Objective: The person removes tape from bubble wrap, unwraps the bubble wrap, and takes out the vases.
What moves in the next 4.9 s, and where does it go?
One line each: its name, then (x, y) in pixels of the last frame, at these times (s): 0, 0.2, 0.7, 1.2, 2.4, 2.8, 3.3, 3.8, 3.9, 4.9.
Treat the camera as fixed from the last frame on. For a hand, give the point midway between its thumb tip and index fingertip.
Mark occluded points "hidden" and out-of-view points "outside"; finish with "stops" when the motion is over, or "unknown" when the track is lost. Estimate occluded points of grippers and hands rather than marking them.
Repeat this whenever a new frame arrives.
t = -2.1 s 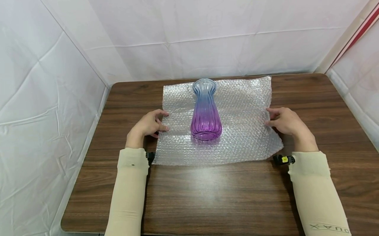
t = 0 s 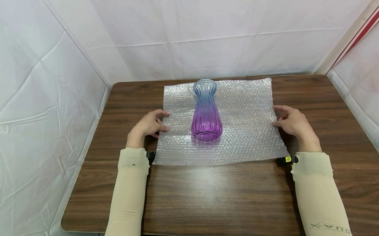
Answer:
left hand: (172, 122) (172, 122) (172, 122) (172, 121) (172, 121) (172, 122) (168, 120) (165, 109) (166, 109) (187, 107)
right hand: (271, 114) (270, 114) (269, 117) (268, 117) (268, 117) (268, 116) (272, 116) (269, 111) (268, 110) (242, 107)

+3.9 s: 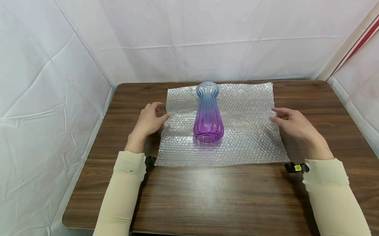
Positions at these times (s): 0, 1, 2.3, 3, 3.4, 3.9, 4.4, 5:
blue and purple glass vase: (208, 115) (208, 115) (208, 115) (208, 115) (208, 115) (208, 113) (206, 111) (199, 108)
left hand: (169, 110) (190, 108) (202, 108) (208, 110) (208, 110) (208, 109) (206, 107) (197, 110)
right hand: (269, 113) (244, 110) (218, 112) (215, 112) (215, 111) (216, 109) (213, 108) (206, 109)

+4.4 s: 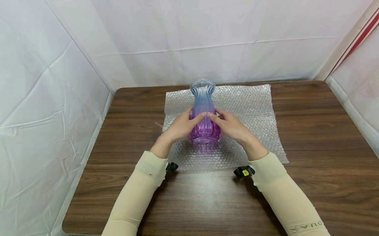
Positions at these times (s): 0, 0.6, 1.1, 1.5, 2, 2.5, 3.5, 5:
blue and purple glass vase: (204, 113) (197, 110) (192, 109) (188, 108) (182, 105) (175, 103) (163, 98) (148, 92)
left hand: (204, 109) (195, 113) (190, 112) (188, 112) (184, 111) (177, 108) (166, 103) (152, 95)
right hand: (211, 111) (204, 112) (199, 112) (196, 111) (191, 109) (186, 106) (174, 101) (161, 94)

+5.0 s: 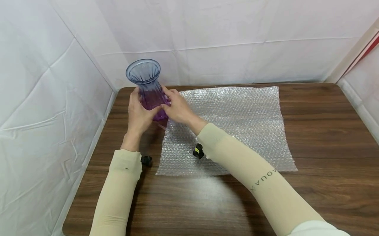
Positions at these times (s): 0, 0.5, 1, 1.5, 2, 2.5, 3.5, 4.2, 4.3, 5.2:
blue and purple glass vase: (151, 93) (148, 92) (146, 93) (144, 93) (145, 92) (144, 91) (142, 89) stops
left hand: (155, 96) (152, 95) (150, 95) (149, 94) (149, 93) (149, 92) (146, 89) stops

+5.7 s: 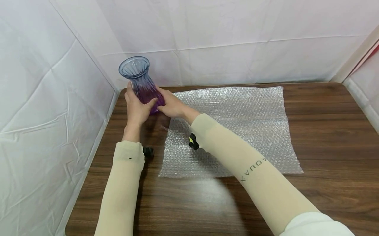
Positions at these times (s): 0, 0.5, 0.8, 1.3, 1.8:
left hand: (146, 91) (147, 94) (150, 97) (156, 98) (163, 96)
right hand: (159, 96) (159, 99) (160, 100) (165, 101) (171, 99)

